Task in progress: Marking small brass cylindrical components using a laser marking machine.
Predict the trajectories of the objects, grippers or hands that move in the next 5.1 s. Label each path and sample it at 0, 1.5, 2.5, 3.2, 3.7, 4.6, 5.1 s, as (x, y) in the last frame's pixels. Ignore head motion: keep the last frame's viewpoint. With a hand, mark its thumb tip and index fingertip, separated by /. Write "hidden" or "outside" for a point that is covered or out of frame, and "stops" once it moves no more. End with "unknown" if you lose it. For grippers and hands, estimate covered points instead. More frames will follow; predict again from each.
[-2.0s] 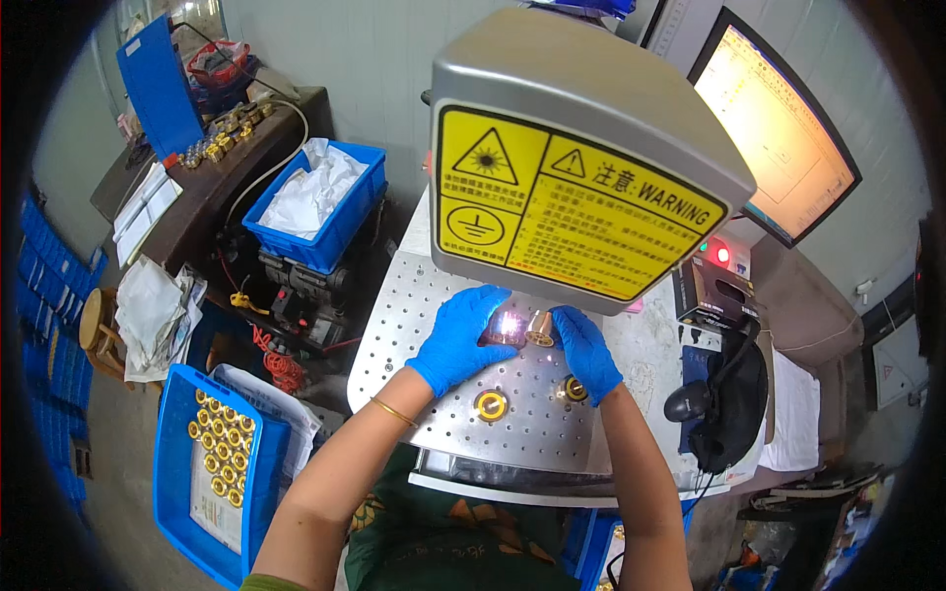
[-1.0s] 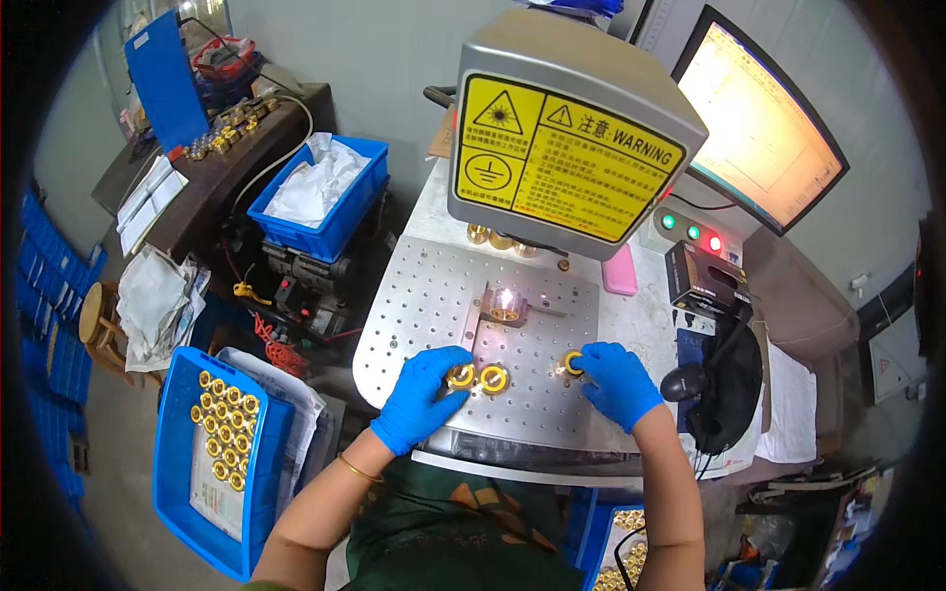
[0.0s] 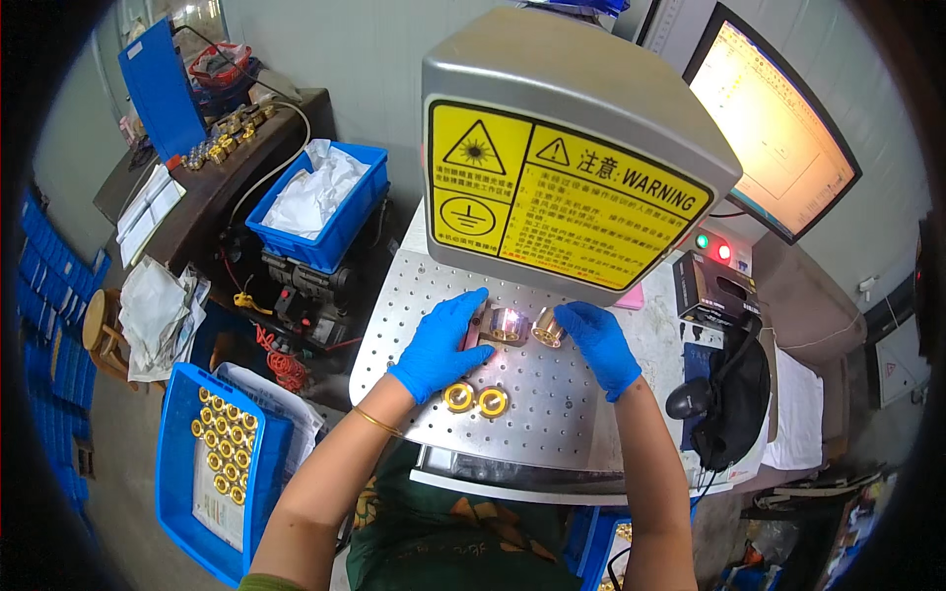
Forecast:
brass cylindrical fitting: (492, 402) (492, 402) (492, 402) (441, 421) (194, 455) hidden hidden
brass cylindrical fitting: (460, 397) (460, 397) (460, 397) (427, 449) (201, 476) hidden hidden
brass cylindrical fitting: (507, 325) (507, 325) (433, 409) (412, 482) (206, 496) hidden hidden
brass cylindrical fitting: (548, 328) (540, 324) (505, 325) stops
left hand: (491, 350)/(482, 292) (506, 351)/(505, 289) (432, 416)/(452, 384) (408, 473)/(413, 452) (207, 490)/(205, 476) (192, 455)/(190, 448) (179, 425)/(177, 405)
right hand: (559, 313)/(553, 316) (552, 309)/(553, 316) (574, 316)/(568, 301) (683, 366)/(676, 340) (719, 385)/(710, 353) (745, 513)/(744, 501) (639, 564)/(639, 564)

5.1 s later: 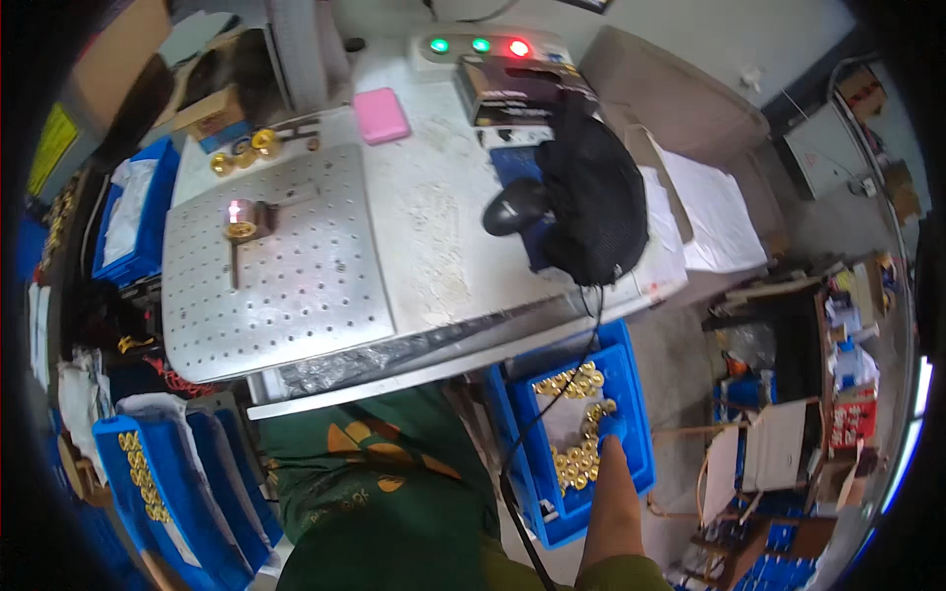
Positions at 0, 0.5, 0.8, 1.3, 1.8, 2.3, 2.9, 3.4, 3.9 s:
brass cylindrical fitting: (241, 220) (245, 218) (246, 276) (258, 310) stops
brass cylindrical fitting: hidden hidden hidden (290, 267) (261, 220) (245, 220) (236, 221) stops
brass cylindrical fitting: hidden hidden hidden hidden (307, 288) (307, 288) (307, 288) (279, 262) (287, 243)
left hand: (134, 488)/(126, 473) (257, 239)/(236, 191) (260, 285)/(250, 262) (278, 326)/(257, 304) stops
right hand: (606, 416)/(608, 415) (620, 407)/(618, 393) (631, 379)/(619, 339) (322, 283)/(307, 269) (254, 207)/(279, 209) (228, 192)/(265, 200) (296, 256)/(297, 246) (283, 258)/(292, 265) (279, 214)/(304, 242)

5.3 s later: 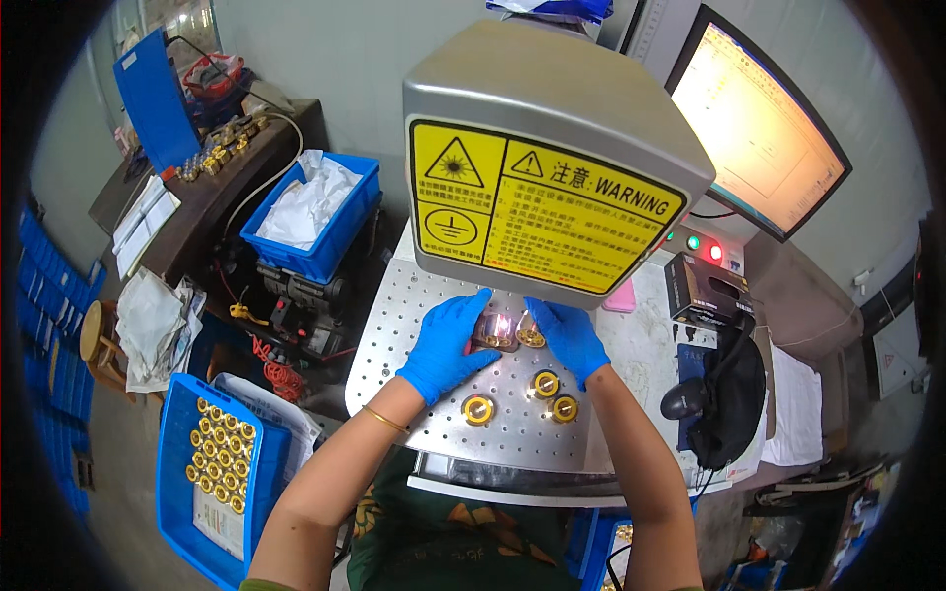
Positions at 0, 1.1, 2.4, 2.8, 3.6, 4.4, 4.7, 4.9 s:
brass cylindrical fitting: (497, 328) (443, 401) (447, 401) (447, 401) (447, 401) (447, 401) (447, 401) (453, 395)
brass cylindrical fitting: (531, 329) (499, 330) (499, 330) (499, 330) (500, 331) (408, 375) (420, 415) (416, 431)
brass cylindrical fitting: (545, 384) (545, 384) (535, 326) (531, 328) (533, 326) (495, 328) stops
left hand: (495, 354)/(487, 293) (452, 418)/(451, 387) (482, 359)/(478, 298) (483, 359)/(481, 301) (492, 360)/(494, 301) (419, 390)/(418, 360) (425, 411)/(445, 386) (428, 407)/(448, 396)
right hand: (533, 304)/(535, 320) (533, 335)/(542, 335) (546, 308)/(537, 314) (541, 310)/(535, 318) (547, 312)/(541, 317) (509, 313)/(505, 305) (567, 330)/(557, 324) (608, 358)/(596, 351)

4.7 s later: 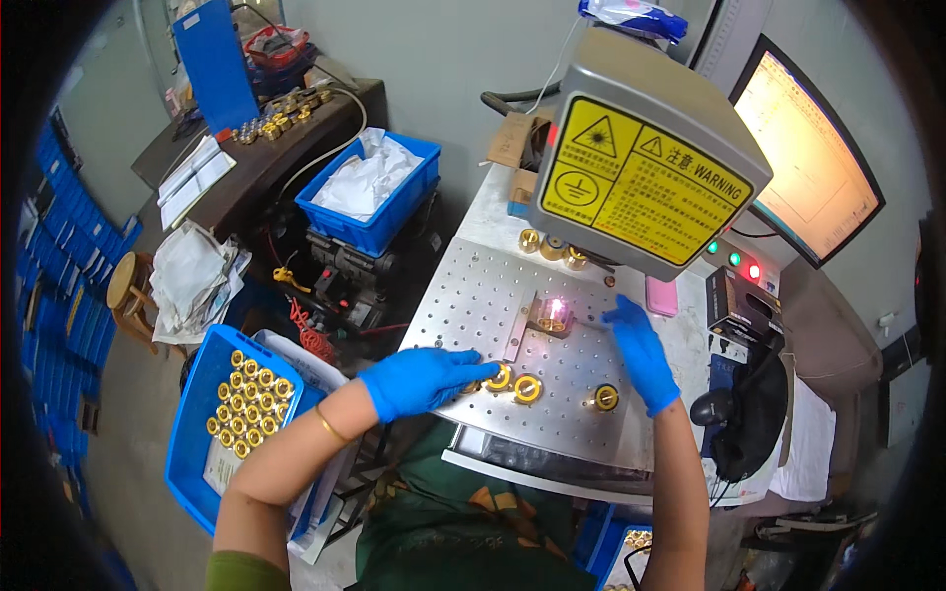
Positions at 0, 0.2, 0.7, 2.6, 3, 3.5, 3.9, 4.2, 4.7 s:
brass cylindrical fitting: (526, 389) (526, 389) (493, 394) hidden hidden hidden hidden hidden hidden
brass cylindrical fitting: (498, 377) (499, 374) (478, 418) hidden hidden hidden hidden hidden hidden
brass cylindrical fitting: (471, 386) (466, 401) (449, 449) hidden hidden hidden hidden hidden hidden
brass cylindrical fitting: (553, 315) (553, 315) (553, 315) (552, 316) (531, 306) (513, 352) (522, 371) (529, 370) (535, 380)
brass cylindrical fitting: (605, 397) (605, 397) (605, 397) (594, 336) (565, 319) (551, 311) stops
left hand: (473, 385)/(497, 362) (475, 383)/(495, 374) (452, 440)/(461, 420) (545, 344)/(540, 278) (534, 331)/(525, 292) (516, 367)/(514, 341) (528, 389)/(524, 357) (531, 392)/(528, 362) (509, 389)/(518, 354)
right hand: (615, 324)/(606, 318) (650, 354)/(639, 347) (689, 354)/(680, 329) (610, 329)/(604, 320) (578, 305)/(576, 296) (558, 299)/(559, 294) (550, 299)/(549, 301) (606, 302)/(602, 288) (690, 555)/(688, 552)

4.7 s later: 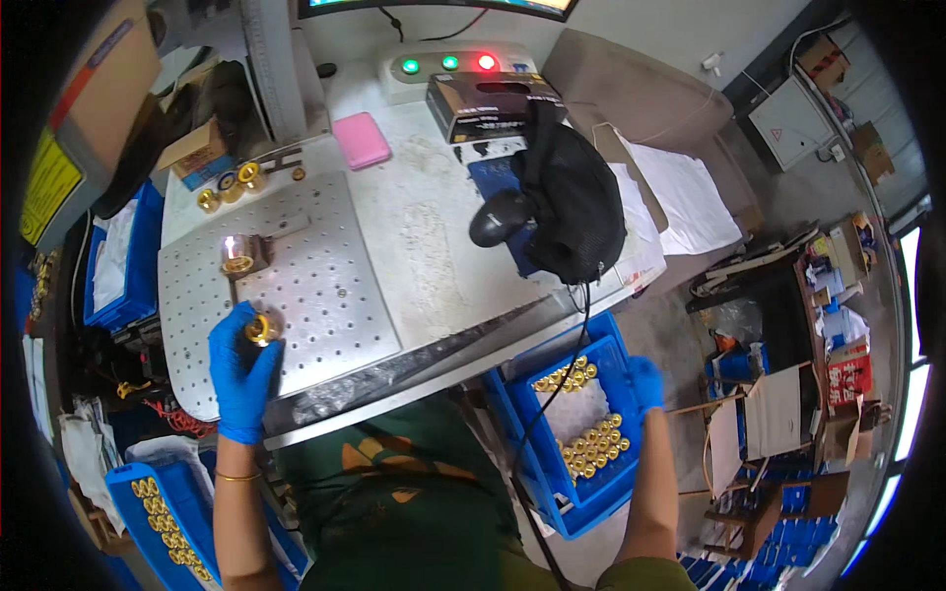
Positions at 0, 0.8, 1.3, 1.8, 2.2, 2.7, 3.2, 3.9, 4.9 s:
brass cylindrical fitting: (239, 254) (239, 254) (239, 254) (246, 253) (209, 296) (243, 352) (243, 349) (241, 350) (237, 344)
brass cylindrical fitting: hidden hidden hidden hidden (297, 279) (287, 278) (251, 250) (240, 257) (240, 257)
brass cylindrical fitting: hidden hidden hidden hidden hidden hidden (321, 296) (321, 296) (304, 250)
left hand: (269, 348)/(244, 312) (208, 358)/(199, 330) (207, 311)/(181, 273) (271, 280)/(232, 218) (234, 305)/(217, 283) (267, 363)/(246, 343) (270, 363)/(249, 340) (269, 362)/(244, 335) (256, 334)/(224, 304)
right hand: (627, 366)/(623, 364) (562, 456)/(556, 445) (566, 444)/(566, 442) (634, 373)/(623, 356) (335, 287)/(313, 280) (303, 287)/(307, 275) (261, 231)/(267, 230) (328, 281)/(320, 274) (309, 223)/(317, 243)

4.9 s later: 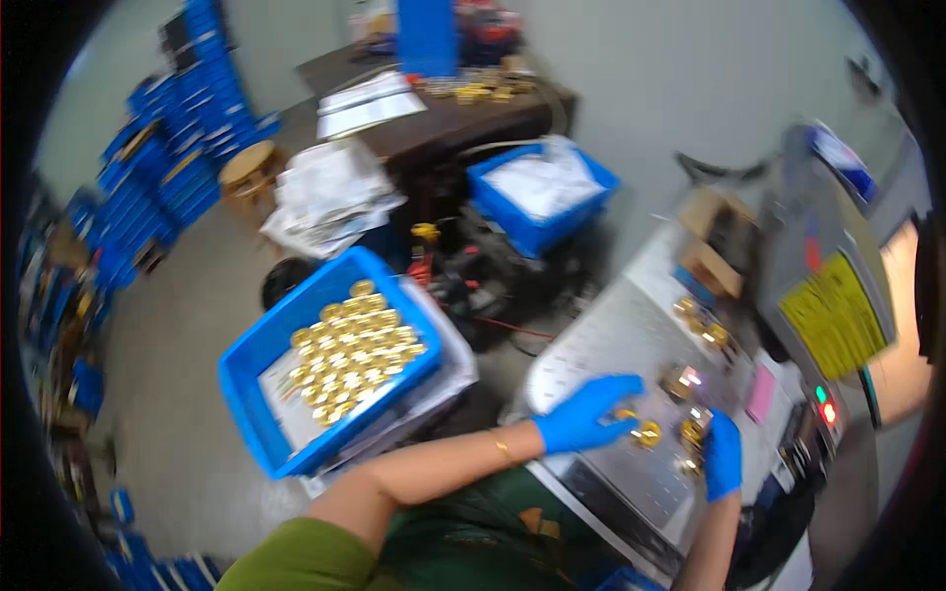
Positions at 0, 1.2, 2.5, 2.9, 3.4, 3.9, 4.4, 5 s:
brass cylindrical fitting: (646, 433) (646, 433) (646, 433) (650, 435) (411, 312) (286, 394) hidden hidden
brass cylindrical fitting: (624, 415) (624, 422) (624, 422) (620, 444) (397, 350) (299, 414) hidden hidden
brass cylindrical fitting: (681, 383) (676, 380) (600, 418) (587, 450) (381, 392) (309, 435) hidden hidden
brass cylindrical fitting: (696, 421) (697, 398) (680, 380) stops
left hand: (632, 423)/(641, 384) (657, 398)/(685, 350) (588, 429)/(620, 412) (603, 440)/(618, 440) (375, 389)/(385, 355) (305, 434)/(297, 422) (317, 430)/(306, 418) (641, 385)/(662, 350)
right hand: (714, 413)/(701, 424) (711, 384)/(703, 391) (720, 393)/(716, 383) (757, 461)/(753, 443) (780, 471)/(783, 449) (783, 462)/(783, 437) (760, 466)/(763, 444) (681, 434)/(691, 437)

